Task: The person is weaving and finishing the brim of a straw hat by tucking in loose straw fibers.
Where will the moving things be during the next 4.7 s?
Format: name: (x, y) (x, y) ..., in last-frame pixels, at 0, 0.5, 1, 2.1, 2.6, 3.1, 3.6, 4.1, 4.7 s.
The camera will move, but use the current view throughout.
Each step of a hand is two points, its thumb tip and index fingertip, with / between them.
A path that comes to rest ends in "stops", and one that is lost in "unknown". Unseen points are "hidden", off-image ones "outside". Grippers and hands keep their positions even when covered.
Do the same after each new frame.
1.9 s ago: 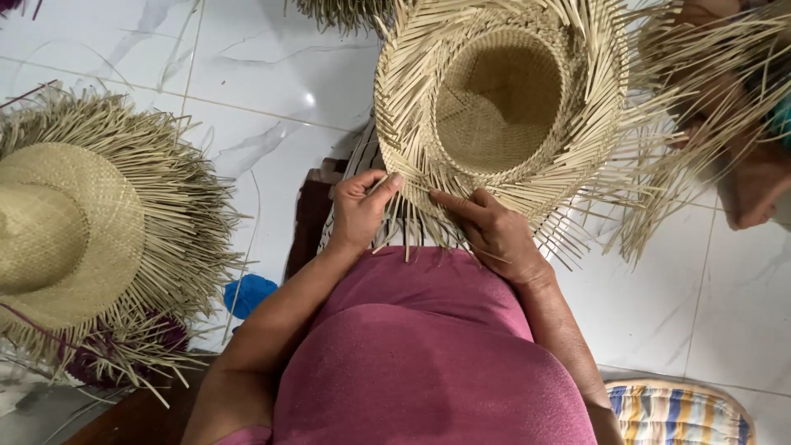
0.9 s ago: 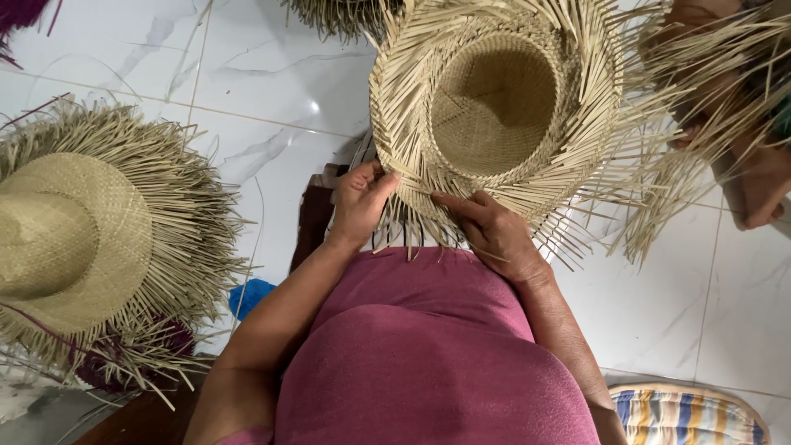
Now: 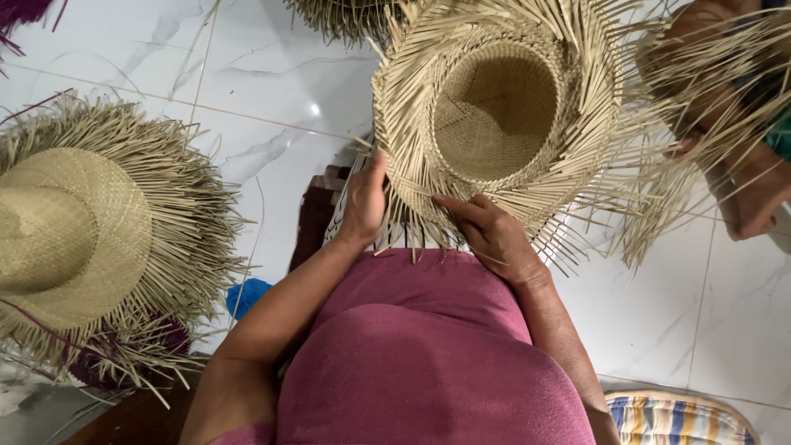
unfinished straw hat with tucked-in brim fibers: (496, 112) (492, 114) (490, 113) (490, 111) (491, 111) (492, 113) (523, 87) (488, 101) (470, 116)
left hand: (371, 158)/(374, 196) (403, 181)/(378, 162) (375, 151)/(376, 196) (413, 190)/(392, 200) (388, 174)/(392, 191) (412, 185)/(393, 181) (429, 113)/(448, 110) (372, 134)/(390, 119) (385, 75)/(384, 121)
right hand: (459, 221)/(435, 197) (458, 221)/(434, 199) (455, 221)/(433, 198) (462, 223)/(436, 199) (461, 223)/(436, 198) (462, 224)/(440, 201) (473, 228)/(460, 203) (522, 181)/(524, 156) (480, 174)/(476, 184)

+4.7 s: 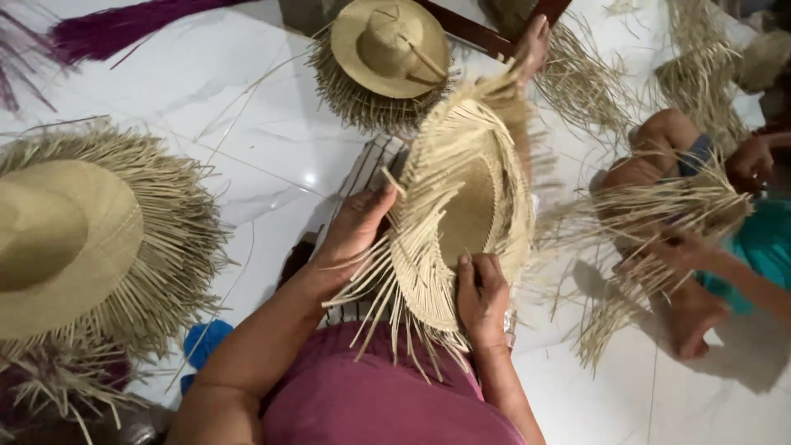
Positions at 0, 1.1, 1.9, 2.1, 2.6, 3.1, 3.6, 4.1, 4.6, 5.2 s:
unfinished straw hat with tucked-in brim fibers: (462, 213) (480, 218) (473, 221) (474, 222) (474, 221) stops
left hand: (406, 173)/(399, 204) (419, 249)/(418, 234) (413, 248)/(408, 234) (404, 242)/(404, 234) (407, 252)/(407, 243) (402, 254)/(418, 248) (401, 256)/(421, 254) (399, 274)/(422, 228) (404, 249)/(423, 247) (413, 303)/(423, 313)
right hand: (464, 259)/(459, 268) (430, 288)/(424, 261) (426, 285)/(419, 260) (427, 288)/(419, 263) (427, 291)/(419, 268) (435, 291)/(422, 270) (438, 290)/(424, 274) (424, 280)/(424, 275) (436, 281)/(434, 270) (434, 279)/(432, 269)

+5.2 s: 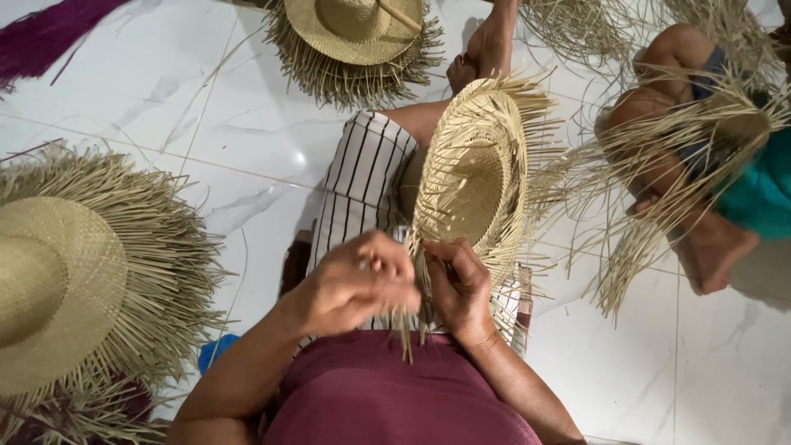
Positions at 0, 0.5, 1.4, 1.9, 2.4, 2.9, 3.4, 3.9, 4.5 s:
unfinished straw hat with tucked-in brim fibers: (471, 190) (467, 187) (469, 192) (467, 193) (491, 200) (508, 200) (494, 205) (478, 218) (485, 215)
left hand: (405, 292)/(417, 304) (391, 231)/(405, 226) (380, 232)/(395, 223) (412, 273)/(419, 269) (434, 258)/(432, 251) (413, 271)/(407, 264) (413, 269)/(408, 261) (421, 276)/(415, 270) (423, 266)/(418, 259)
right hand: (428, 258)/(425, 248) (427, 258)/(424, 248) (430, 263)/(426, 252) (434, 265)/(430, 254) (459, 275)/(460, 263) (446, 291)/(458, 284) (445, 286)/(437, 269) (440, 291)/(433, 281) (437, 286)/(432, 276)

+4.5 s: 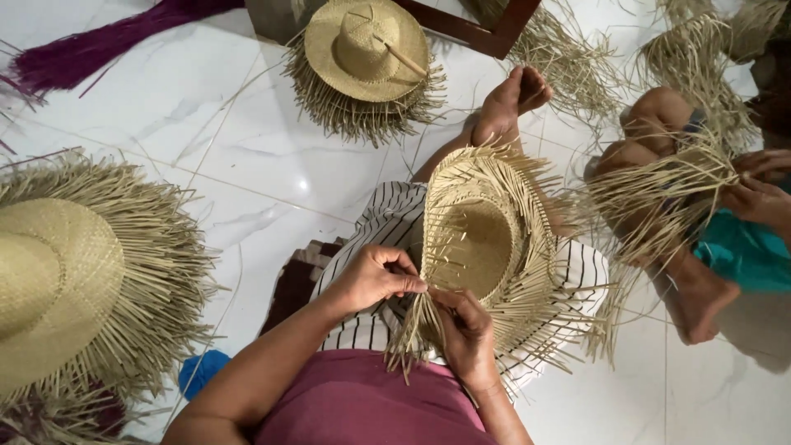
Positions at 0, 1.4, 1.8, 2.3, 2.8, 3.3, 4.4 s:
unfinished straw hat with tucked-in brim fibers: (482, 245) (450, 218) (428, 203) (423, 204) (426, 206) (431, 208) (435, 208)
left hand: (421, 288)/(417, 281) (373, 244)/(357, 228) (382, 267)/(376, 262) (366, 246)/(364, 248) (364, 241)/(361, 241) (368, 250)/(365, 239) (371, 260)/(364, 248)
right hand: (433, 309)/(429, 298) (406, 287)/(404, 273) (388, 283)/(384, 271) (390, 274)/(370, 253) (410, 289)/(390, 266) (410, 290)/(392, 268) (424, 291)/(412, 266)

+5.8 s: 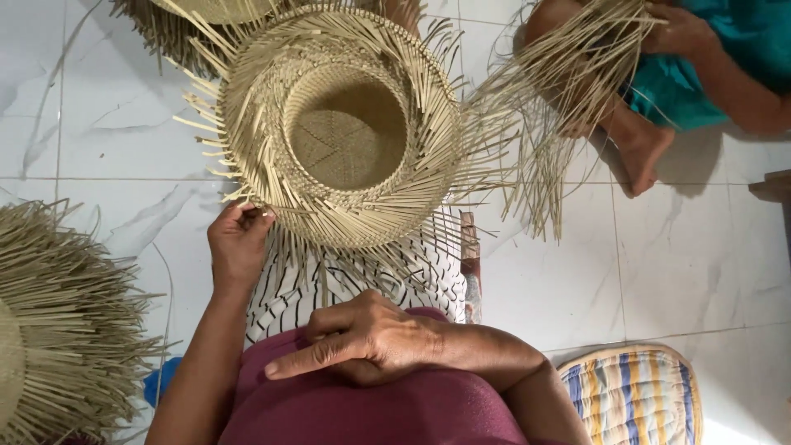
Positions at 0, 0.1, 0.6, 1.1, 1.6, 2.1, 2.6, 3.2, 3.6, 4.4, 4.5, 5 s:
unfinished straw hat with tucked-in brim fibers: (342, 127) (343, 128) (312, 177) (291, 181) (313, 206) (334, 196) (339, 197) (337, 197) (332, 193) (344, 191) stops
left hand: (270, 217)/(264, 209) (271, 216)/(265, 207) (320, 259)/(315, 254) (290, 242)/(291, 236) (285, 254)/(289, 232) (289, 264)/(295, 238) (301, 257)/(304, 240) (307, 264)/(309, 245) (297, 270)/(299, 242) (270, 397)/(272, 390) (258, 355)/(173, 361) (304, 270)/(311, 266)
right hand: (324, 352)/(285, 369) (322, 348)/(286, 366) (362, 313)/(341, 321) (355, 209)/(343, 199) (409, 201)/(403, 189) (348, 282)/(322, 263) (354, 279)/(329, 259) (355, 279)/(331, 261) (351, 282)/(329, 261) (358, 272)/(341, 266) (354, 271)/(339, 264) (346, 275)/(336, 268)

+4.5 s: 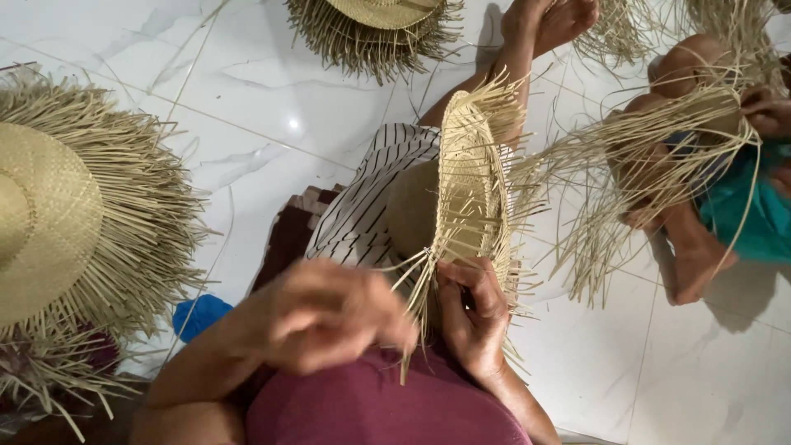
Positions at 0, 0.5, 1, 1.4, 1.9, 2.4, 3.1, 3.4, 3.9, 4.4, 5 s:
left hand: (374, 332)/(370, 318) (410, 267)/(423, 267) (406, 274)/(409, 264) (411, 258)/(411, 253) (407, 264)/(406, 255) (409, 263)/(411, 252) (397, 252)/(393, 225) (410, 283)/(412, 282) (401, 258)/(398, 260) (402, 257)/(401, 261) (402, 258)/(393, 268)
right hand: (443, 284)/(439, 273) (434, 284)/(433, 276) (436, 283)/(434, 273) (434, 286)/(432, 272) (432, 288)/(430, 274) (431, 288)/(430, 274) (430, 287)/(423, 260) (426, 285)/(420, 260) (434, 290)/(421, 265) (441, 299)/(427, 277) (437, 299)/(422, 275)

